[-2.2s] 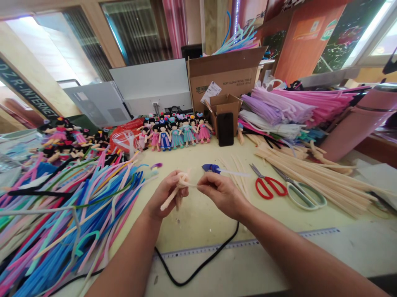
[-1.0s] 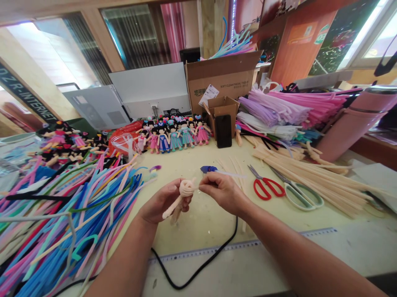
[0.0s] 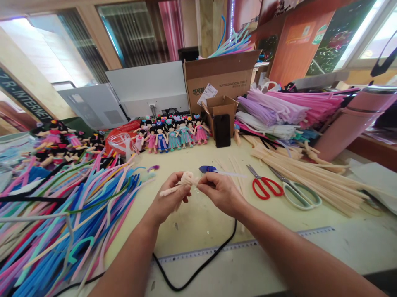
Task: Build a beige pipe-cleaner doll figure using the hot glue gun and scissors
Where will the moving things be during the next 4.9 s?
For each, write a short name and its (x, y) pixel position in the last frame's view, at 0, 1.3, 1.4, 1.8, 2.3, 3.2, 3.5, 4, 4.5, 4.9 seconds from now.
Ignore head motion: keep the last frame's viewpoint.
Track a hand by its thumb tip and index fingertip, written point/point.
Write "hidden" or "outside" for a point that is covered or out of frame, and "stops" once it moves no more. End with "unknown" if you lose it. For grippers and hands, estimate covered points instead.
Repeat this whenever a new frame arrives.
beige pipe-cleaner doll: (185, 183) (185, 188) (185, 188) (187, 189) (189, 186) (184, 184) (172, 179) (168, 179) (170, 179) (175, 180)
left hand: (193, 184)/(190, 180) (190, 186)/(192, 180) (190, 187)/(191, 180) (189, 187)/(189, 183) (190, 182)/(178, 182) (192, 178)/(186, 180) (177, 172)/(172, 175) (171, 170)/(163, 173) (172, 172)/(164, 175) (175, 174)/(170, 182)
right hand: (198, 187)/(202, 193) (197, 188)/(202, 190) (197, 188)/(202, 190) (196, 188)/(202, 189) (196, 184)/(196, 184) (196, 190)/(193, 182) (201, 192)/(194, 188) (202, 201)/(202, 205) (214, 183)/(219, 181) (212, 174)/(210, 175)

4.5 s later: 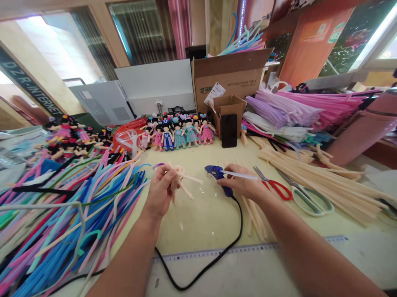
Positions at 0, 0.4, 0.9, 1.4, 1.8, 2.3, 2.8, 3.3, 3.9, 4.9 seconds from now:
blue hot glue gun: (216, 172) (222, 164) (223, 167) (223, 168) (223, 168) (224, 168) (223, 168) (223, 168) (223, 169) (219, 170)
left hand: (179, 170)/(171, 173) (182, 172)/(176, 180) (182, 174)/(177, 181) (182, 175)/(177, 182) (183, 175)/(178, 182) (183, 175)/(178, 182) (183, 175)/(178, 183) (183, 176)/(178, 182) (183, 175)/(178, 182) (175, 172)/(171, 179)
right hand: (219, 183)/(224, 181) (218, 174)/(215, 175) (216, 178)/(218, 186) (215, 179)/(220, 187) (215, 178)/(222, 186) (215, 179)/(222, 185) (214, 178)/(218, 184) (212, 180)/(213, 182) (212, 180)/(212, 181) (214, 174)/(217, 181)

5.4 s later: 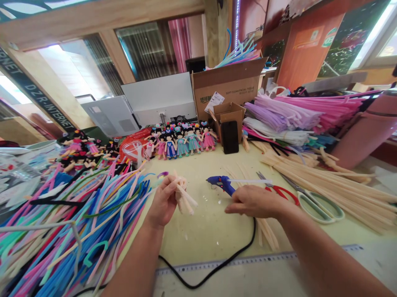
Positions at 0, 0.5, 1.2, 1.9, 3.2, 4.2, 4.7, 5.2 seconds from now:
beige pipe-cleaner doll: (181, 189) (191, 192) (193, 197) (196, 200) (197, 192) (183, 188) (179, 187) (182, 189)
left hand: (178, 183)/(174, 190) (194, 190)/(184, 193) (196, 190)/(188, 195) (194, 193)/(194, 195) (202, 187)/(199, 190) (184, 180)/(183, 183) (181, 179)/(180, 183) (184, 181)/(184, 184)
right hand: (223, 207)/(239, 213) (203, 205)/(203, 201) (207, 195)/(207, 201) (207, 195)/(210, 198) (203, 192)/(212, 198) (220, 190)/(217, 187) (212, 190)/(213, 186) (209, 198)/(215, 194)

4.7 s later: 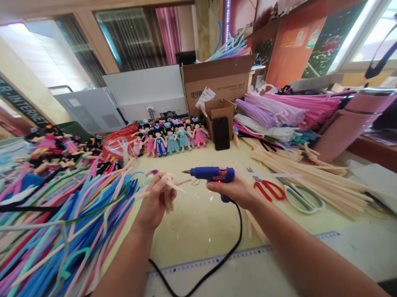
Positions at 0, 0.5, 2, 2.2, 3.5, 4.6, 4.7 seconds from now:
beige pipe-cleaner doll: (168, 186) (171, 188) (173, 187) (173, 187) (173, 187) (202, 208) (203, 210)
blue hot glue gun: (214, 174) (212, 181) (211, 182) (211, 181) (212, 179) (205, 175) (202, 178)
left hand: (170, 178)/(169, 182) (173, 180)/(174, 183) (173, 180)/(175, 184) (173, 180)/(174, 184) (172, 180)/(174, 183) (202, 204)/(201, 211) (203, 206)/(203, 212)
right hand: (203, 187)/(203, 184) (200, 196)/(206, 192) (198, 196)/(199, 192) (198, 196)/(201, 192) (198, 194)/(208, 190) (200, 180)/(196, 181) (198, 182)/(197, 187)

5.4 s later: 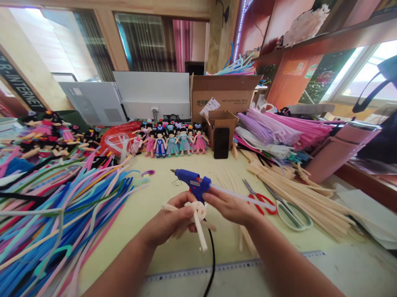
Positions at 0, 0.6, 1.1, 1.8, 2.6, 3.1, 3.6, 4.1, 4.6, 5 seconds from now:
beige pipe-cleaner doll: (196, 212) (196, 214) (198, 216) (198, 216) (197, 219) (200, 221) (172, 196) stops
blue hot glue gun: (194, 181) (194, 183) (195, 183) (193, 183) (193, 183) (198, 184) (218, 173) (209, 180) stops
left hand: (196, 209)/(195, 212) (201, 214)/(194, 217) (204, 217)/(195, 218) (204, 220)/(195, 217) (204, 223)/(194, 218) (204, 225)/(197, 219) (172, 180)/(177, 185) stops
right hand: (202, 191)/(196, 196) (215, 196)/(218, 193) (217, 194)/(218, 193) (214, 193)/(216, 191) (214, 189)/(216, 189) (199, 194)/(190, 192) (217, 177)/(208, 188) (208, 184)/(200, 200) (207, 184)/(201, 202) (206, 184)/(204, 203)

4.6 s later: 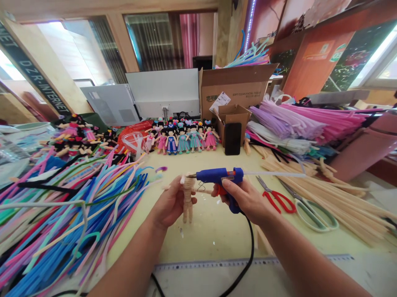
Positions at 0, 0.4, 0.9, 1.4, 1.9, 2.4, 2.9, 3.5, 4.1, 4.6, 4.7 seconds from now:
beige pipe-cleaner doll: (187, 191) (188, 191) (187, 191) (188, 191) (184, 187) (180, 181) (184, 183) (196, 190) (196, 191) stops
left hand: (186, 175)/(190, 180) (186, 174)/(189, 178) (186, 174)/(190, 179) (187, 174)/(189, 180) (183, 174)/(185, 177) (184, 175)/(181, 178) (189, 178)/(184, 178) (202, 185)/(195, 188) (202, 186)/(195, 188) (202, 189)/(196, 191) (203, 190)/(197, 192)
right hand: (220, 179)/(214, 197) (219, 180)/(217, 198) (219, 180)/(220, 199) (219, 180)/(220, 198) (220, 176)/(218, 189) (223, 182)/(223, 182) (207, 202)/(206, 200) (209, 194)/(205, 199) (210, 190)/(210, 196) (210, 191)/(213, 194) (209, 191)/(214, 195)

